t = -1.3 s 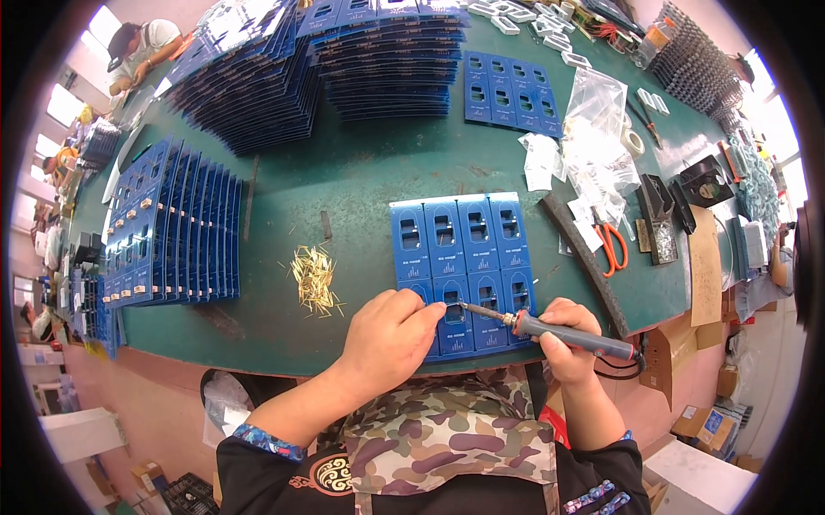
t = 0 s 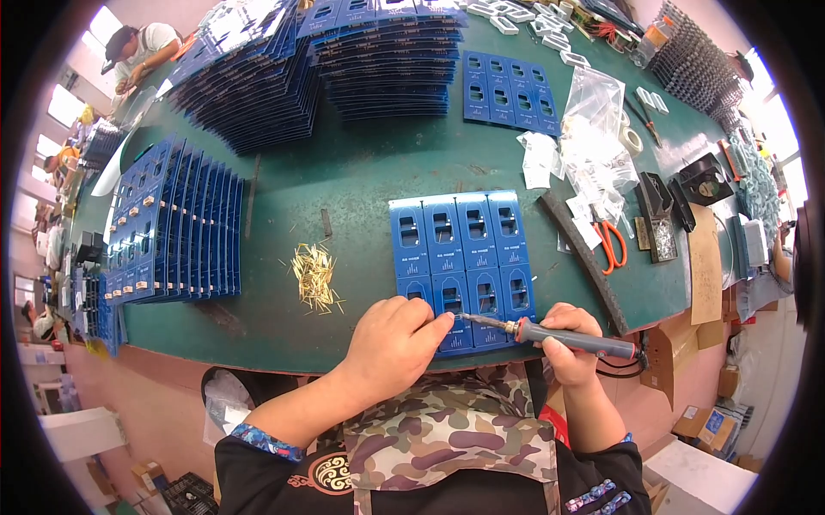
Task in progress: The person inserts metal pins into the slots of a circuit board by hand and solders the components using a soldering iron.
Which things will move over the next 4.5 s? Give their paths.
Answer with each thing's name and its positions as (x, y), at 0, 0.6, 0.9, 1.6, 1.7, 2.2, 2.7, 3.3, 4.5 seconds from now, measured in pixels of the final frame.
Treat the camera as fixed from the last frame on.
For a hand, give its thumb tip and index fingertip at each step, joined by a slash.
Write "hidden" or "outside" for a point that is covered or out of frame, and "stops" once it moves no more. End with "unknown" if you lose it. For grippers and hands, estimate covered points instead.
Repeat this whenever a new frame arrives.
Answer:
grey soldering iron: (547, 335) (549, 335) (547, 337) (554, 325) (532, 338) (514, 340) (524, 325) stops
thin solder wire: (458, 315) (458, 315) (459, 317) (468, 345) (481, 362) (462, 348) (418, 303) stops
left hand: (433, 335)/(449, 321) (434, 334)/(448, 323) (436, 334)/(449, 324) (449, 356)/(454, 347) (460, 374)/(465, 365) (433, 363)/(443, 352) (396, 319)/(404, 306) stops
right hand: (541, 342)/(545, 327) (545, 344)/(549, 329) (542, 344)/(546, 330) (546, 351)/(558, 319) (520, 364)/(536, 332) (502, 355)/(508, 328) (513, 332)/(511, 309) stops

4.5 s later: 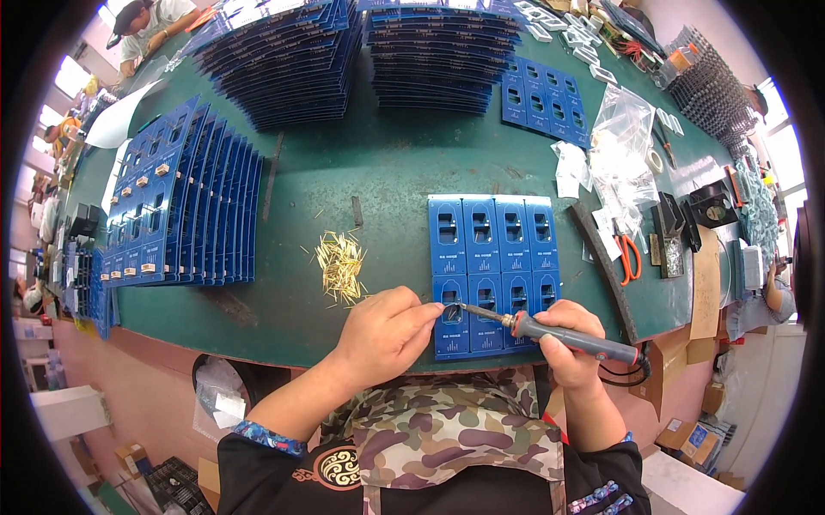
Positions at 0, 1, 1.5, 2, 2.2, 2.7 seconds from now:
right hand: (541, 339)/(542, 317) (545, 351)/(545, 328) (540, 350)/(540, 331) stops

